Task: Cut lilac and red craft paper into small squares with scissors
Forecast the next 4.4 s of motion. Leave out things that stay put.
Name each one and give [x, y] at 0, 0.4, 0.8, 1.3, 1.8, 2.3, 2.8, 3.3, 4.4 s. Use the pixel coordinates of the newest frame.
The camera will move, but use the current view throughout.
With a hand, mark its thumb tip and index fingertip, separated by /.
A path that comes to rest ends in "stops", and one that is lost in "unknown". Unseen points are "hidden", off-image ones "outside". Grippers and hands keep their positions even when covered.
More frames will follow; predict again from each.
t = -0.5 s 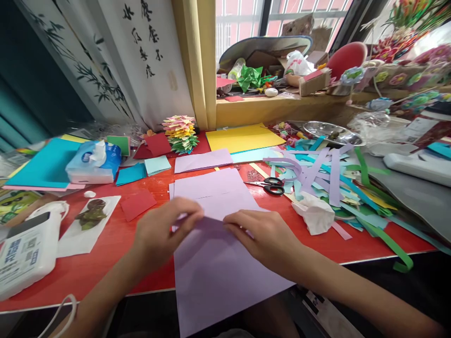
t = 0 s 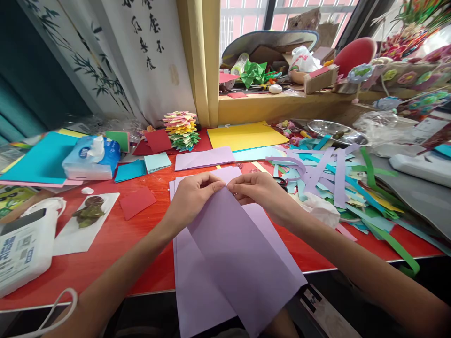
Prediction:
creased lilac paper piece: [243, 253] [247, 253] [241, 239] [221, 218] [241, 234] [241, 223] [228, 215] [214, 200] [225, 212]
left hand: [226, 182]/[226, 190] [223, 183]/[224, 187] [214, 177]/[215, 183] [193, 164]/[195, 167] [214, 176]/[213, 180] [212, 176]/[213, 181] [197, 168]/[199, 172] [180, 157]/[182, 161] [192, 163]/[194, 166]
right hand: [229, 187]/[226, 194] [225, 186]/[223, 194] [232, 195]/[230, 201] [267, 218]/[267, 228] [244, 183]/[238, 185] [216, 178]/[214, 186] [235, 191]/[233, 198] [292, 210]/[292, 215] [265, 205]/[264, 216]

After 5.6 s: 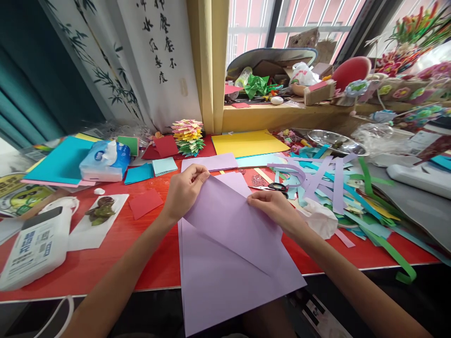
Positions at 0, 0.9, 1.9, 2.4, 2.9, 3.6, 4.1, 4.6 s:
creased lilac paper piece: [233, 221] [237, 224] [231, 221] [238, 230] [238, 229] [229, 214] [243, 230] [237, 221]
left hand: [208, 172]/[208, 176] [215, 178]/[214, 183] [206, 175]/[206, 180] [212, 178]/[212, 185] [209, 178]/[210, 184] [197, 170]/[197, 177] [214, 181]/[213, 189] [206, 173]/[205, 180]
right hand: [250, 201]/[247, 208] [217, 181]/[212, 189] [286, 202]/[278, 207] [217, 182]/[213, 181] [227, 191]/[224, 195] [296, 213]/[296, 218] [219, 183]/[217, 189] [243, 194]/[240, 201]

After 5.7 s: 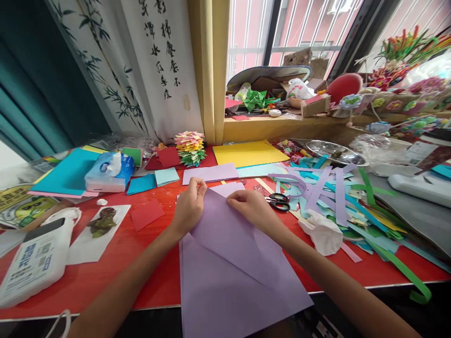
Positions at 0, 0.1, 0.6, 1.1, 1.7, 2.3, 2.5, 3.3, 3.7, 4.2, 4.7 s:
creased lilac paper piece: [234, 235] [232, 231] [237, 229] [236, 237] [231, 229] [223, 213] [220, 218] [239, 239] [243, 237] [231, 229] [217, 186]
left hand: [205, 186]/[205, 190] [200, 182]/[201, 188] [204, 182]/[203, 189] [209, 185]/[209, 193] [193, 177]/[194, 184] [195, 176]/[196, 178] [204, 183]/[204, 184] [214, 190]/[214, 195] [216, 193]/[214, 191] [202, 182]/[196, 183] [174, 167]/[161, 170]
right hand: [231, 201]/[226, 207] [243, 206]/[238, 212] [287, 210]/[282, 214] [215, 190]/[212, 197] [282, 220]/[278, 225] [293, 217]/[291, 221] [295, 204]/[293, 204] [217, 193]/[214, 199] [221, 196]/[217, 202] [237, 199]/[233, 207] [310, 218]/[305, 210]

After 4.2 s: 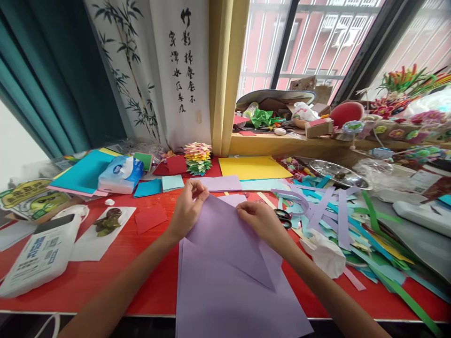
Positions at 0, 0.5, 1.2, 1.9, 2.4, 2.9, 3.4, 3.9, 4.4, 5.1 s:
creased lilac paper piece: [234, 239] [223, 196] [255, 242] [253, 276] [251, 275] [251, 275] [251, 275] hidden hidden hidden
smooth lilac paper rectangle: [234, 202] [234, 202] [234, 202] [216, 205] [222, 188] [248, 208] [250, 212] [247, 264] [245, 262] [248, 257]
left hand: [209, 191]/[203, 192] [186, 175]/[173, 177] [206, 202]/[205, 201] [196, 204]/[195, 199] [190, 176]/[185, 170] [209, 187]/[202, 181] [211, 190]/[209, 188] [221, 209]/[220, 215] [219, 218]/[218, 217] [222, 210]/[221, 207]
right hand: [241, 210]/[236, 218] [312, 237]/[307, 228] [307, 269]/[294, 254] outside/[236, 326] [260, 279]/[257, 246] [296, 198]/[278, 198] [284, 218]/[276, 212] [269, 294]/[292, 329] [266, 296]/[284, 325] [251, 215]/[249, 202]

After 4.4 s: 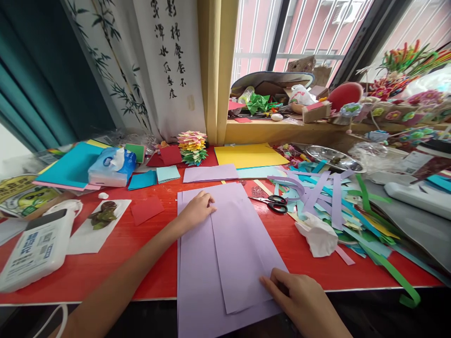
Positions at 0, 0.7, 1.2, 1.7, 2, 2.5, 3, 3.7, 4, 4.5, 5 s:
smooth lilac paper rectangle: [242, 247] [245, 241] [246, 239] [245, 240] [245, 240] [245, 239] [241, 220] [243, 199] [241, 199] [225, 186] [225, 191]
left hand: [216, 207]/[215, 206] [218, 199]/[218, 195] [219, 194]/[221, 187] [219, 192]/[221, 188] [219, 193]/[221, 188] [220, 193]/[221, 188] [225, 199]/[226, 197] [235, 211]/[238, 204] [234, 212]/[236, 207] [221, 194]/[221, 193] [216, 191]/[217, 188]
right hand: [262, 276]/[279, 300] [247, 202]/[245, 189] [250, 203]/[242, 204] [249, 205]/[240, 200] [249, 204]/[239, 200] [249, 203]/[240, 200] [252, 201]/[246, 202] [258, 194]/[249, 193] [254, 197]/[248, 196] [278, 204]/[273, 204] [269, 208]/[271, 204]

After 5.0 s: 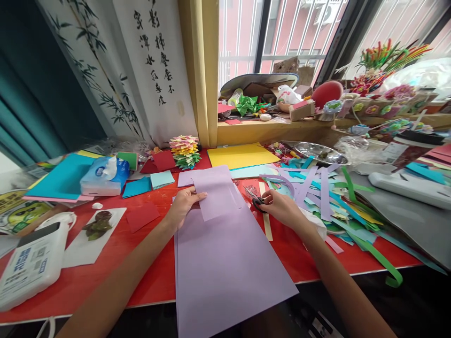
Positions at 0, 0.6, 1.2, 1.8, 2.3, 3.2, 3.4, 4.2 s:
smooth lilac paper rectangle: [217, 192] [228, 201] [236, 217] [239, 214] [242, 213] [204, 169] [199, 165] [198, 164]
black-handled scissors: [259, 200] [262, 188] [269, 191] [271, 189] [273, 189] [257, 207] [258, 209] [252, 214]
left hand: [209, 193]/[209, 190] [217, 204]/[221, 198] [226, 220]/[229, 221] [229, 220]/[233, 216] [231, 218]/[229, 189] [200, 186]/[194, 163] [196, 183]/[188, 160] [199, 186]/[189, 162]
right hand: [261, 205]/[263, 202] [261, 185]/[255, 187] [255, 193]/[259, 180] [257, 192]/[266, 173] [259, 190]/[267, 173] [245, 205]/[251, 218] [246, 208]/[257, 222] [240, 213]/[249, 227]

